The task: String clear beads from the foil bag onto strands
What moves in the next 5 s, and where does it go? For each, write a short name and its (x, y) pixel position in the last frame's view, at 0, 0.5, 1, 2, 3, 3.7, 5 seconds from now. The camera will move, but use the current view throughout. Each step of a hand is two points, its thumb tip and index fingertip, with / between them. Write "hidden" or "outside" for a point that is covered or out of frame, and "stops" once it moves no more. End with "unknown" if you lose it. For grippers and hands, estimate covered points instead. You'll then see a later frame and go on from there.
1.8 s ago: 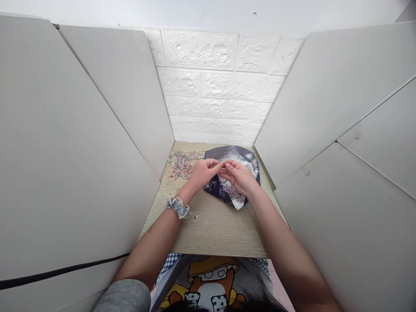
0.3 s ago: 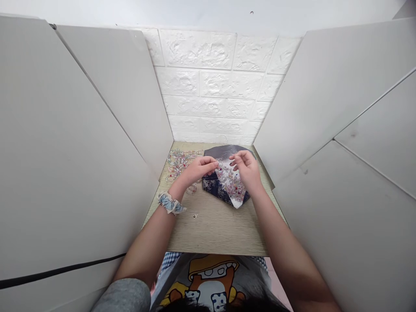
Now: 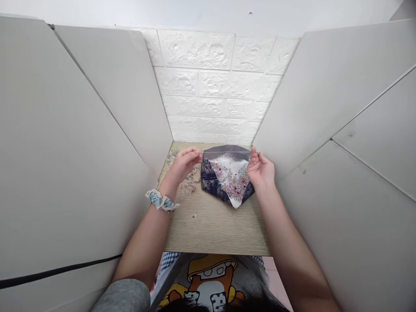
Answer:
thin clear beading string: (226, 153) (219, 143) (214, 154) (226, 161) (217, 165) stops
left hand: (200, 154)/(200, 159) (183, 142)/(184, 146) (193, 153)/(196, 150) (219, 164)/(218, 169) (216, 166)/(216, 173) (220, 163)/(219, 168) (219, 163)/(214, 173)
right hand: (258, 154)/(259, 154) (258, 151)/(256, 152) (236, 160)/(234, 162) (234, 159)/(230, 161) (227, 174)/(226, 177) (224, 161)/(223, 164) (221, 163)/(217, 164)

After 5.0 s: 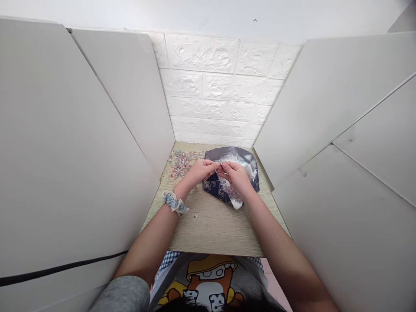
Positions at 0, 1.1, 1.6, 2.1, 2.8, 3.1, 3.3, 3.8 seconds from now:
thin clear beading string: (220, 165) (219, 165) (219, 166) (219, 166) (225, 160) (228, 155) (228, 157) (225, 154)
left hand: (221, 164)/(216, 174) (220, 166)/(215, 174) (221, 168)/(217, 177) (221, 166)/(219, 175) (212, 167)/(208, 174) (207, 161)/(211, 169) (205, 162)/(210, 167) (204, 168)/(209, 172)
right hand: (223, 164)/(218, 165) (220, 166)/(217, 167) (220, 169)/(218, 167) (222, 168)/(219, 169) (240, 157)/(240, 160) (250, 153)/(250, 156) (248, 152)/(248, 156) (245, 153)/(244, 155)

